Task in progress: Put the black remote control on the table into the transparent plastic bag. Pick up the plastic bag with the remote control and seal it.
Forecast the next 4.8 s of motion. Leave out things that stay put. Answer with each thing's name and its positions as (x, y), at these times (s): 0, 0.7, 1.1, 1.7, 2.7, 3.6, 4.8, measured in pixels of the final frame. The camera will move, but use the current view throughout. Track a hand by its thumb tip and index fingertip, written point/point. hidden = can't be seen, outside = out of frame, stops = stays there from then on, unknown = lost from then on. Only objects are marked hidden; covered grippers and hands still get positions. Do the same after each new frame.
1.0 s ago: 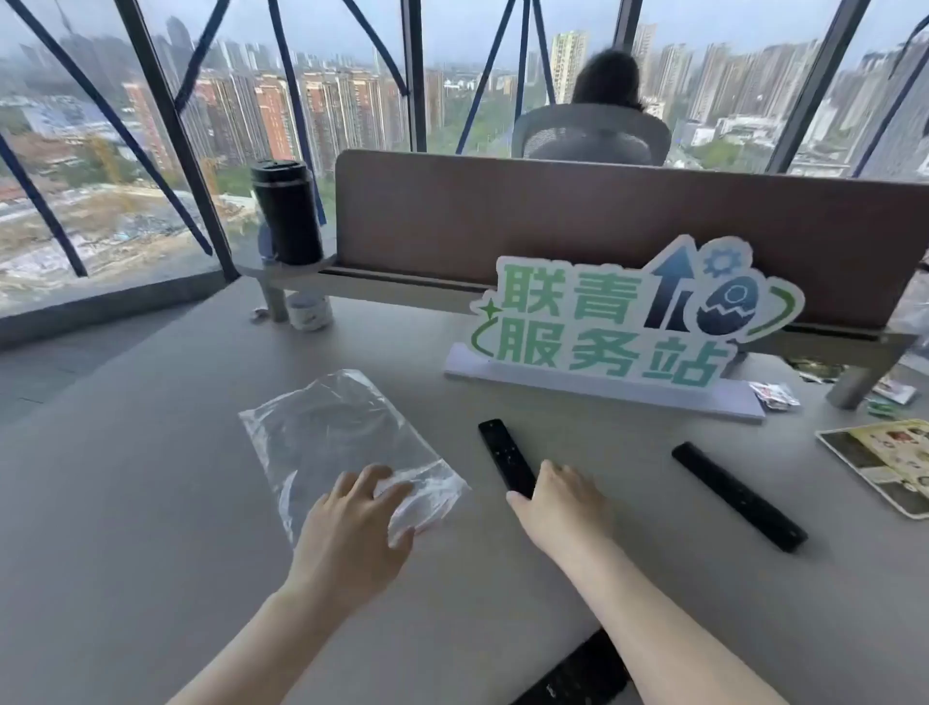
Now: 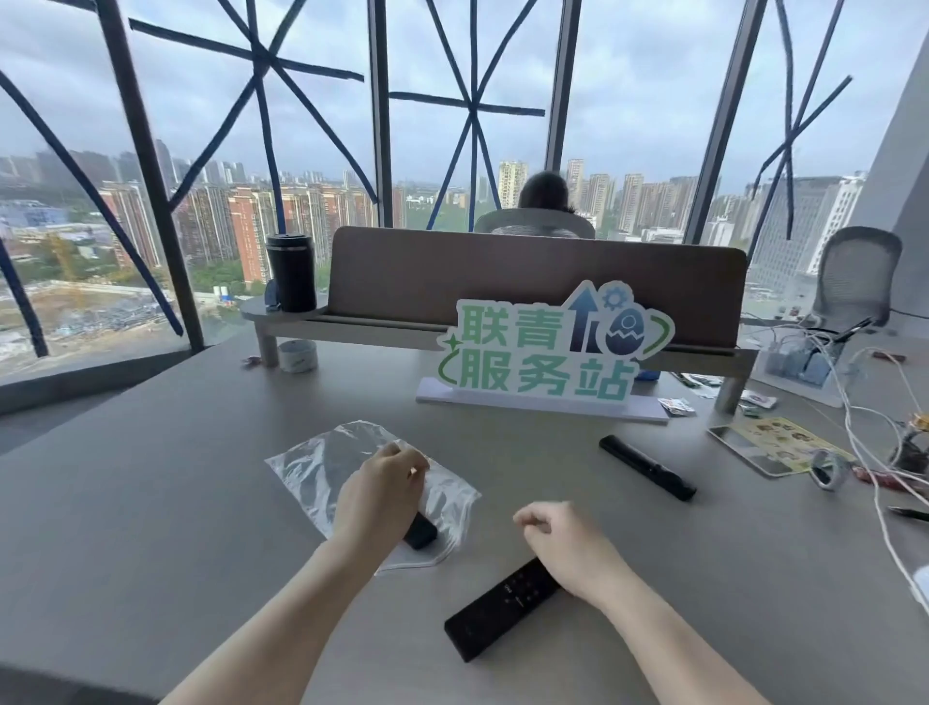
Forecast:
transparent plastic zip bag: (363, 487) (421, 481) (453, 491) (462, 497) (452, 503) (532, 494) (574, 488)
black remote control: (411, 525) (411, 525) (411, 525) (411, 525) (507, 541) hidden hidden
black remote control: (508, 605) (589, 534) (531, 480) (531, 480) hidden hidden hidden
left hand: (415, 466)/(425, 466) (507, 458)/(519, 455) (520, 458)/(531, 459) (520, 487)/(519, 501) (444, 563)/(473, 529) (450, 375)/(453, 370) (543, 343)/(546, 344)
right hand: (528, 527)/(511, 523) (605, 562)/(618, 557) (647, 512)/(631, 507) (650, 489)/(655, 503) (554, 508)/(541, 515) (630, 366)/(657, 388) (546, 340)/(553, 347)

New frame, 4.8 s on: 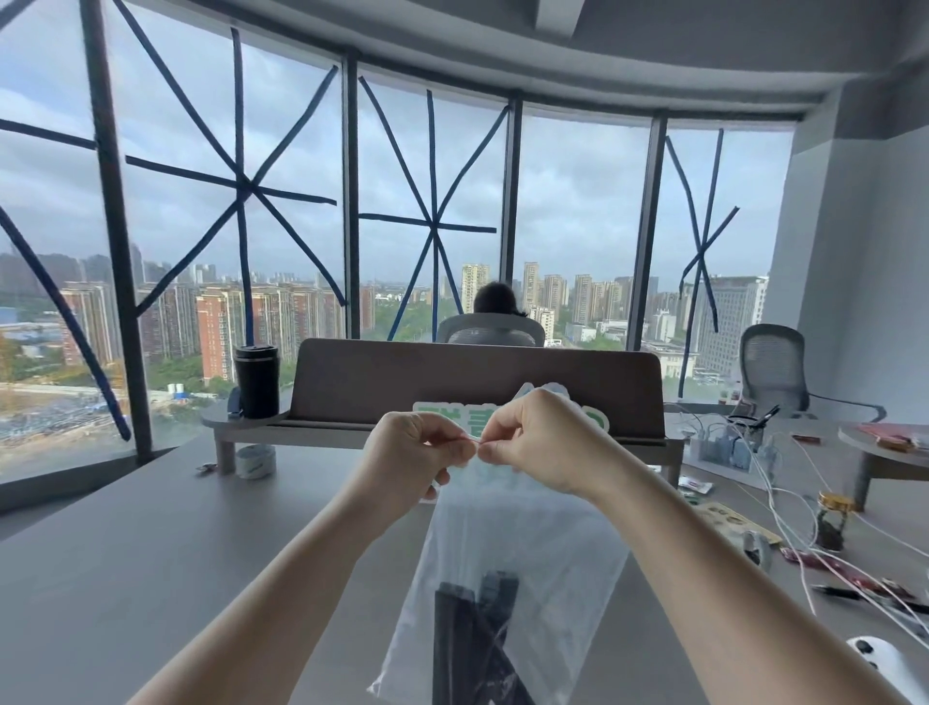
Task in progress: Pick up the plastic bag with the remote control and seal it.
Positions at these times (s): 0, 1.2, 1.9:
transparent plastic zip bag: (501, 581) (445, 576) (363, 535)
left hand: (472, 451)/(473, 452) (379, 442)/(384, 448) (294, 427)/(297, 429)
right hand: (473, 448)/(480, 454) (542, 471)/(546, 484) (435, 413)/(427, 431)

